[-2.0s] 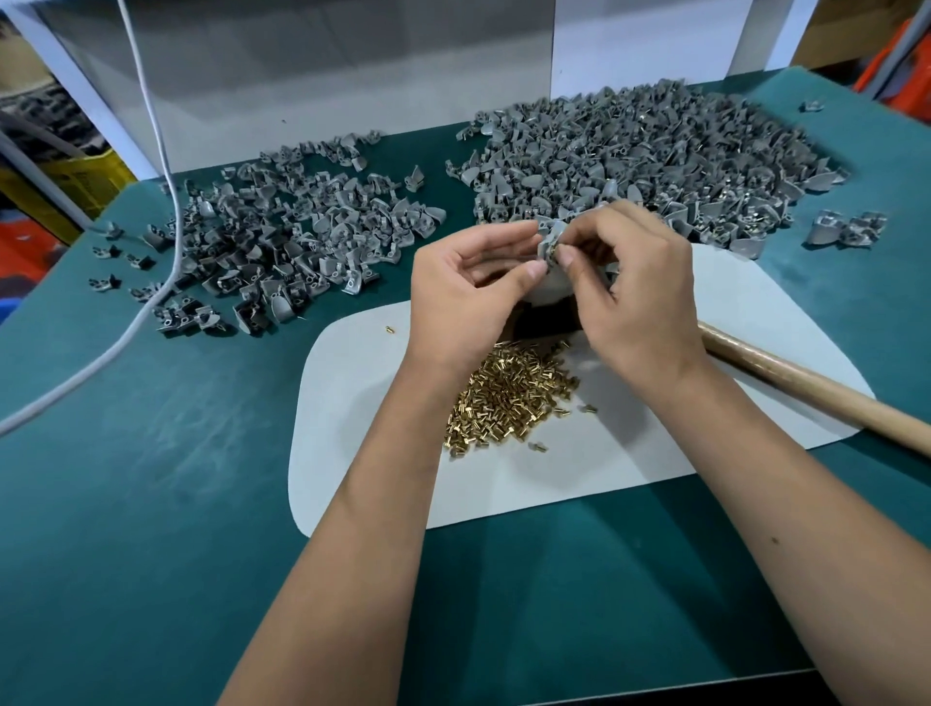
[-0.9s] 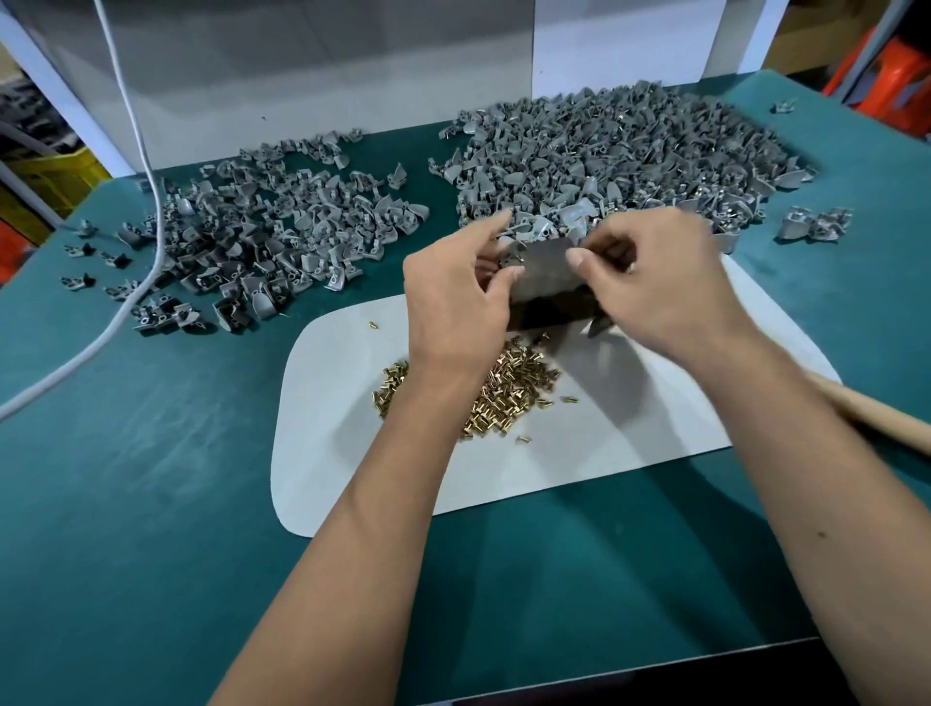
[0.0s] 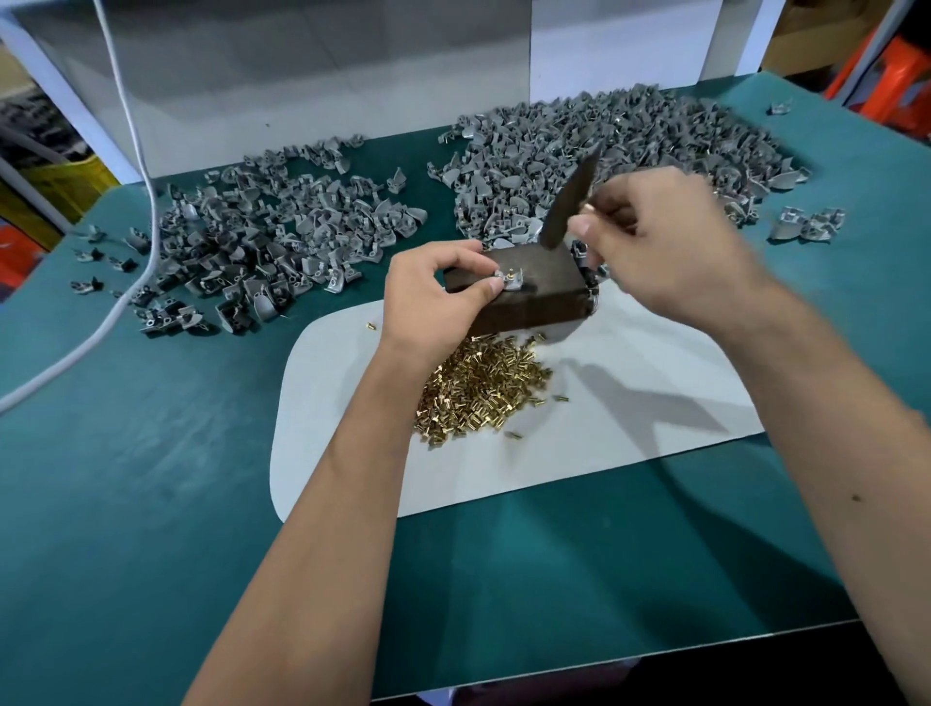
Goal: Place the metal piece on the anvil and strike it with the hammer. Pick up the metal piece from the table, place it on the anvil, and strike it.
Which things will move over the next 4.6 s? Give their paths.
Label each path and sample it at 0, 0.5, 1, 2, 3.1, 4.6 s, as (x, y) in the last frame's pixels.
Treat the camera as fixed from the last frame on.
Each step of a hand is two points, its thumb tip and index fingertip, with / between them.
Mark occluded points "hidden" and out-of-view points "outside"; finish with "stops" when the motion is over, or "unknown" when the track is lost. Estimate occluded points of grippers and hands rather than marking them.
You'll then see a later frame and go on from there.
wooden-handled hammer: (573, 201) (530, 220) (531, 161) (519, 224) (620, 277) (639, 330)
left hand: (498, 283)/(497, 271) (497, 282)/(500, 274) (499, 282)/(499, 272) (498, 282)/(499, 273) (503, 284)/(508, 284) (340, 297)/(358, 274)
right hand: (574, 218)/(591, 250) (543, 234)/(561, 257) (533, 190)/(543, 214) (529, 231)/(546, 245) (640, 283)/(659, 286) (509, 199)/(562, 215)

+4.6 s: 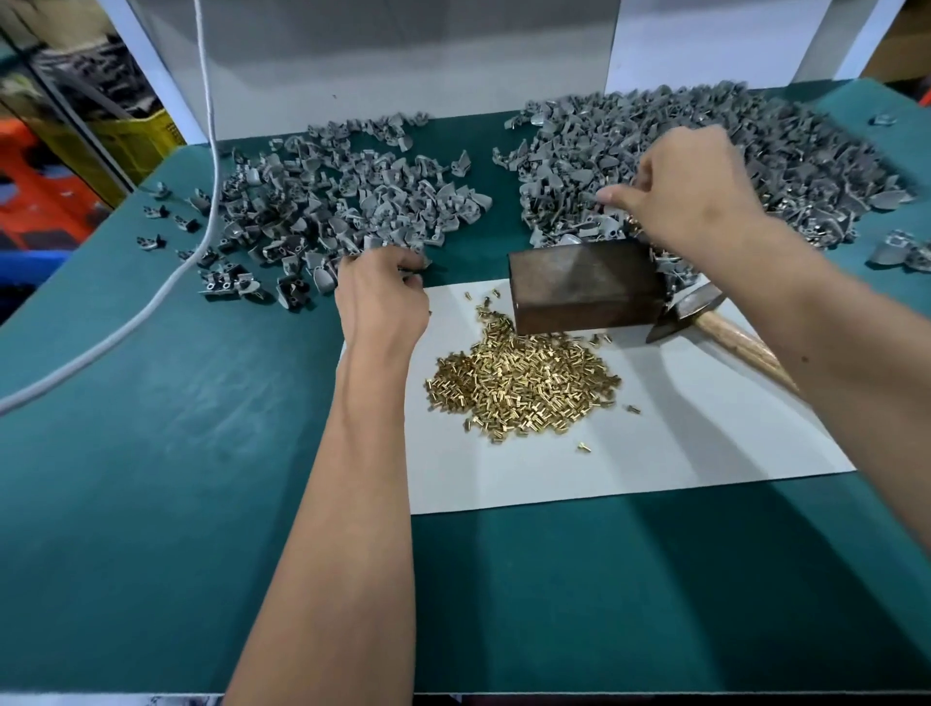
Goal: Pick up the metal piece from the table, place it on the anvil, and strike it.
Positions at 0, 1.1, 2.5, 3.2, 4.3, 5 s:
wooden-handled hammer: (742, 344) (742, 344) (742, 344) (742, 344) (742, 344) (719, 307)
small gray metal piece: hidden (394, 244) (589, 259) (583, 254) (604, 258) (585, 277)
left hand: (401, 279)/(420, 258) (389, 259)/(391, 235) (572, 285)/(576, 250) (565, 267)/(571, 249) (597, 285)/(596, 251) (568, 275)/(575, 260)
right hand: (590, 194)/(645, 216) (454, 289)/(440, 277) (606, 269)/(616, 262) (603, 256)/(600, 242) (625, 253)/(616, 251) (718, 320)/(768, 344)

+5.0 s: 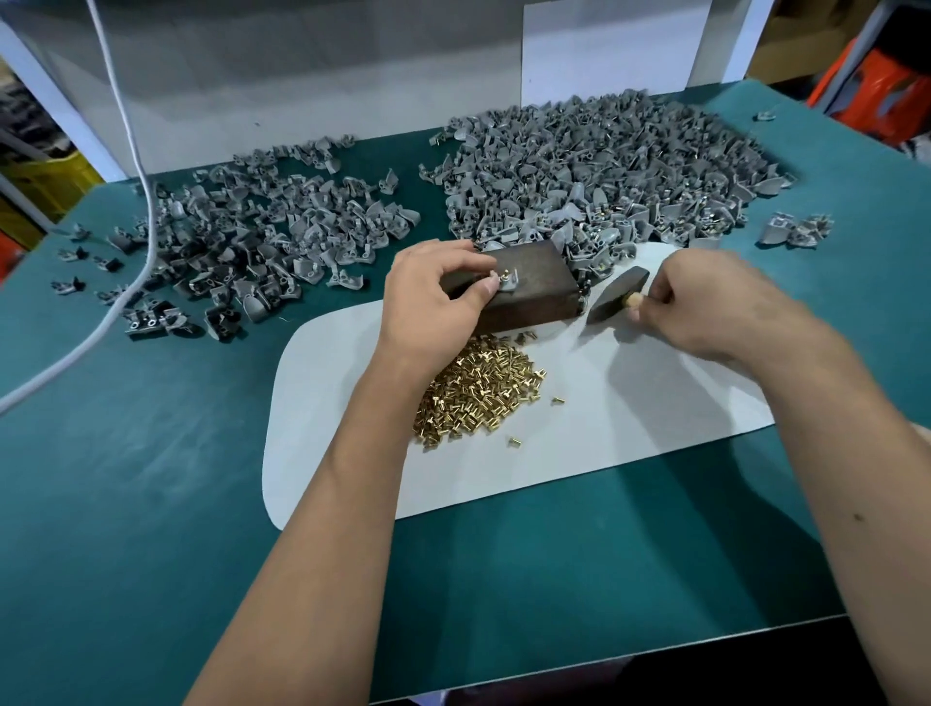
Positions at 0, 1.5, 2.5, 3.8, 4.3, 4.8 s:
wooden-handled hammer: (621, 296) (516, 219) (542, 131) (735, 355) stops
left hand: (489, 279)/(494, 264) (491, 291)/(495, 281) (491, 289)/(497, 279) (500, 290)/(507, 285) (326, 286)/(344, 263) (357, 300)/(357, 284)
right hand: (630, 307)/(674, 325) (526, 225)/(545, 248) (544, 173)/(555, 196) (510, 297)/(515, 276) (548, 212)/(548, 188) (398, 295)/(396, 295)

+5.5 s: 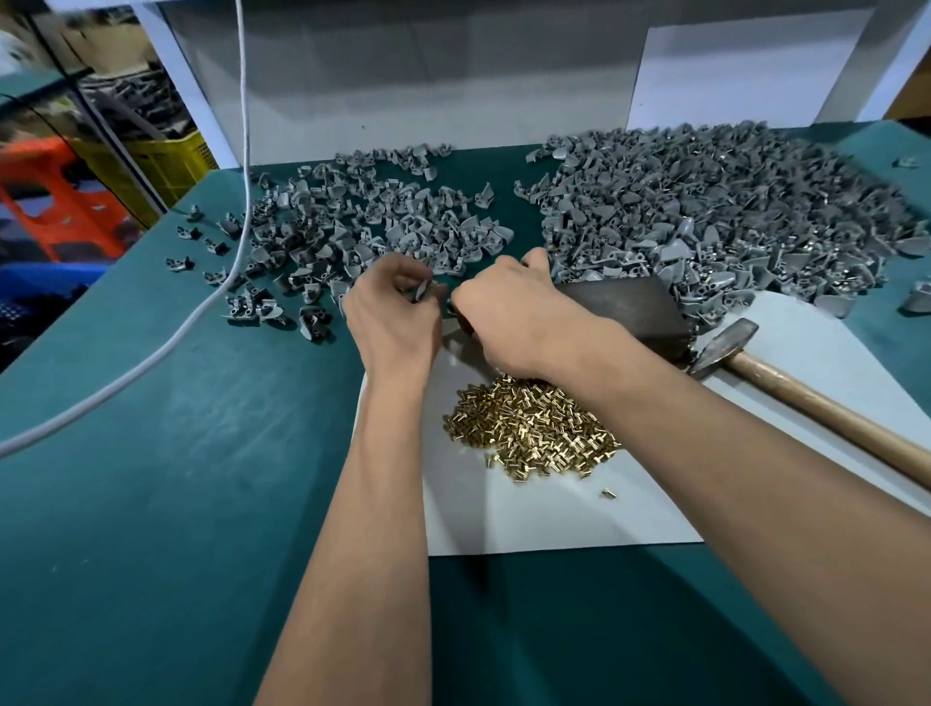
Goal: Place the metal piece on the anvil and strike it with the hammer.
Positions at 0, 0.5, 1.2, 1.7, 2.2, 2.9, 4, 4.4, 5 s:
wooden-handled hammer: (807, 399) (807, 399) (807, 399) (807, 399) (807, 399) (807, 399) (807, 399) (807, 399) (789, 296)
small gray metal piece: (423, 291) (485, 287) (592, 280) (614, 299) (609, 311) (621, 288) (631, 296) (608, 291) (614, 318)
left hand: (432, 293)/(433, 278) (540, 275)/(530, 275) (595, 313)/(593, 263) (620, 335)/(607, 286) (621, 349)/(602, 314) (615, 322)/(602, 281) (618, 317)/(638, 292) (615, 310)/(609, 247) (598, 316)/(604, 288)
right hand: (492, 321)/(478, 320) (691, 284)/(681, 276) (636, 297)/(630, 283) (627, 306)/(645, 285) (624, 326)/(630, 312) (644, 289)/(636, 282) (656, 295)/(639, 291) (680, 280)/(675, 286) (768, 306)/(770, 348)

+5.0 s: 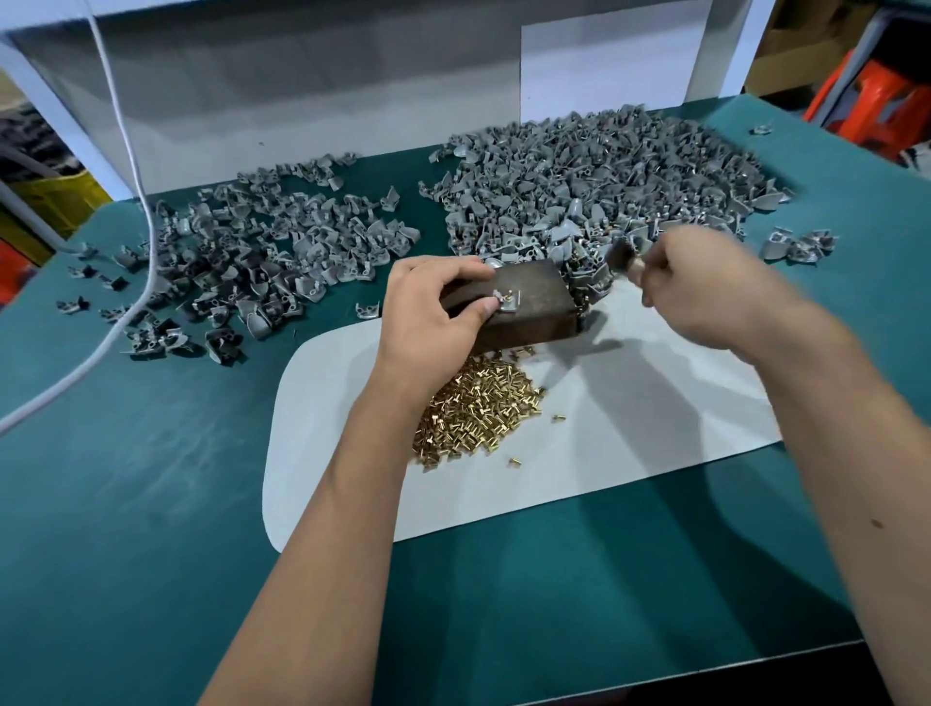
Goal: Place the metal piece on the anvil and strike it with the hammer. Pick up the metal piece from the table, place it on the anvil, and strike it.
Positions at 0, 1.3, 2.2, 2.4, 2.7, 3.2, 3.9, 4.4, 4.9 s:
wooden-handled hammer: (626, 258) (533, 242) (515, 244) (508, 248) (566, 242) (587, 322) (572, 329) stops
small gray metal piece: (368, 310) (368, 310) (368, 310) (368, 310) (368, 310) (368, 310) (371, 312) (339, 291) (321, 294)
left hand: (491, 300)/(492, 273) (492, 304)/(498, 297) (493, 302)/(496, 294) (491, 304)/(495, 298) (488, 304)/(496, 301) (488, 304)/(496, 300) (355, 309)/(361, 299) (349, 299)/(344, 295) (348, 295)/(323, 281)
right hand: (636, 270)/(642, 307) (544, 240)/(565, 264) (533, 236)/(554, 256) (527, 235)/(543, 253) (572, 250)/(592, 258) (579, 302)/(599, 288) (484, 259)/(533, 266) (403, 298)/(407, 292) (421, 306)/(407, 316)

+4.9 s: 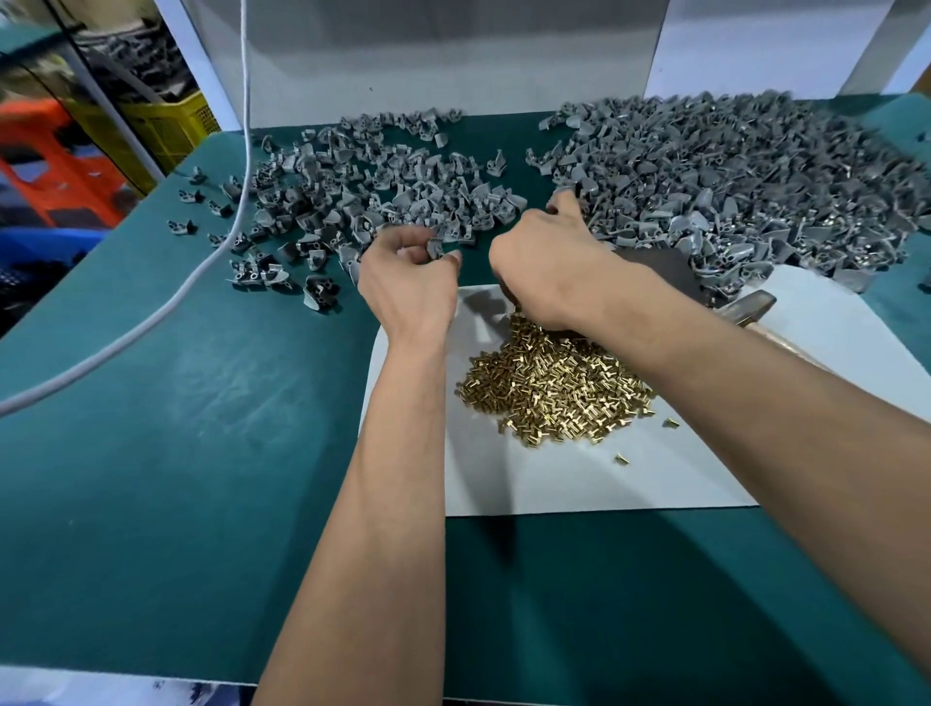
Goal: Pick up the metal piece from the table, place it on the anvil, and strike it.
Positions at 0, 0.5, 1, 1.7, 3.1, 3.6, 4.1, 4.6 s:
small gray metal piece: (435, 250) (441, 238) (448, 237) (626, 244) (616, 256) (626, 257) (635, 244) (633, 253)
left hand: (458, 257)/(437, 238) (455, 249)/(443, 233) (466, 254)/(451, 235) (613, 266)/(616, 235) (623, 292)/(619, 242) (636, 290)/(619, 246) (624, 276)/(620, 239) (625, 286)/(619, 256)
right hand: (534, 279)/(525, 287) (519, 300)/(522, 310) (504, 311)/(513, 326) (640, 269)/(635, 246) (632, 259)/(638, 240) (646, 254)/(641, 248) (649, 248)/(642, 248) (648, 258)/(639, 259)

